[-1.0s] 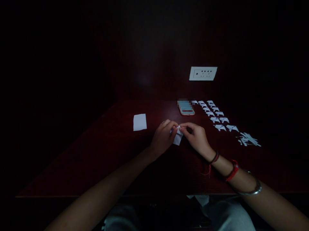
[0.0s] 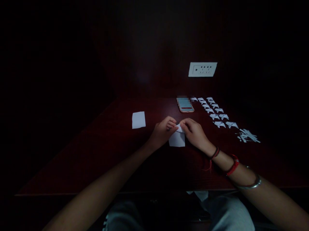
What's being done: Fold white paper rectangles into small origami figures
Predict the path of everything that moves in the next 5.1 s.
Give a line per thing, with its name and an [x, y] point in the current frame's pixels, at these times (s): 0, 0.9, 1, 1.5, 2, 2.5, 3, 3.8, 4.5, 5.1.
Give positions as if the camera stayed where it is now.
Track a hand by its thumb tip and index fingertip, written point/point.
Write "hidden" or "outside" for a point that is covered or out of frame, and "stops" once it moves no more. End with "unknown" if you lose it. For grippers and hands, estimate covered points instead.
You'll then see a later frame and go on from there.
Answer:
left hand: [178, 128]/[177, 124] [176, 127]/[176, 127] [176, 127]/[177, 127] [176, 129]/[177, 129] [176, 129]/[177, 129] [178, 130]/[176, 129] [178, 130]/[175, 132] [175, 129]/[174, 130] [174, 127]/[174, 129] [171, 123]/[171, 124]

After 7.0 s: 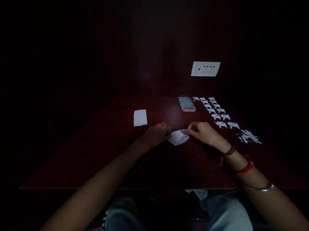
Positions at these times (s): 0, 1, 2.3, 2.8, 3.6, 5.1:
left hand: [170, 136]/[171, 134] [174, 136]/[179, 123] [173, 136]/[178, 120] [174, 136]/[180, 129] [174, 134]/[178, 128] [174, 134]/[176, 132]
right hand: [187, 130]/[189, 133] [185, 131]/[186, 137] [182, 134]/[181, 133] [183, 132]/[180, 128] [182, 128]/[181, 127] [180, 132]/[180, 134]

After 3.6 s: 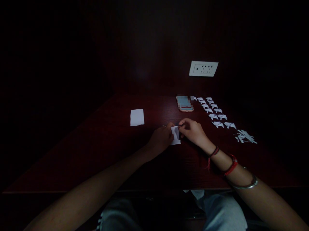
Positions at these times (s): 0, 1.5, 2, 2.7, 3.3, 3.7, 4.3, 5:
creased white origami paper: [176, 135] [175, 138] [175, 135] [177, 122] stops
left hand: [172, 134]/[175, 129] [171, 134]/[174, 132] [171, 132]/[174, 130] [173, 127]/[176, 126] [174, 125]/[176, 126] [174, 123]/[176, 124] [173, 123]/[174, 123] [174, 125]/[176, 125]
right hand: [179, 128]/[179, 127] [177, 132]/[177, 134] [179, 134]/[178, 128] [181, 126]/[179, 122] [180, 127]/[179, 121] [179, 127]/[180, 116] [182, 125]/[177, 120] [181, 123]/[178, 122]

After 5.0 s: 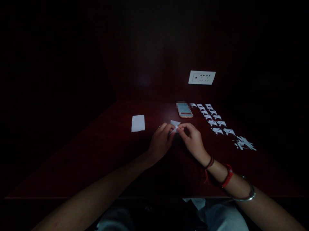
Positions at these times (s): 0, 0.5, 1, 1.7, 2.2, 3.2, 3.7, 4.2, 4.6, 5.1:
creased white origami paper: [175, 127] [176, 125] [177, 131] [178, 136] [177, 138] [176, 136] [177, 140] stops
left hand: [174, 132]/[176, 131] [175, 132]/[176, 132] [175, 132]/[177, 132] [175, 132]/[175, 132] [173, 134]/[175, 131] [173, 137]/[173, 128] [174, 142]/[177, 137] [172, 147]/[178, 143] [173, 152]/[178, 143] [173, 153]/[179, 144]
right hand: [181, 130]/[178, 129] [180, 130]/[178, 131] [182, 130]/[178, 131] [180, 131]/[177, 130] [180, 132]/[178, 134] [180, 135]/[179, 137] [180, 139]/[179, 136] [184, 145]/[179, 146] [186, 144]/[183, 146] [186, 144]/[180, 143]

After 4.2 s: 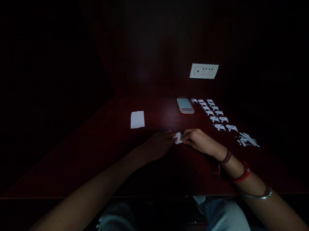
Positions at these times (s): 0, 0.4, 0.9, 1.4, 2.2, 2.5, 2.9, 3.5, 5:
left hand: [173, 144]/[179, 139] [173, 150]/[179, 140] [173, 150]/[180, 141] [172, 148]/[179, 143] [169, 144]/[178, 142] [170, 147]/[179, 143] [167, 146]/[179, 141] [163, 144]/[179, 141] [155, 139]/[175, 141]
right hand: [185, 142]/[180, 143] [188, 141]/[184, 143] [187, 141]/[181, 140] [187, 141]/[181, 138] [184, 140]/[180, 141] [182, 139]/[181, 140] [181, 135]/[181, 137] [180, 135]/[182, 137] [186, 142]/[178, 142]

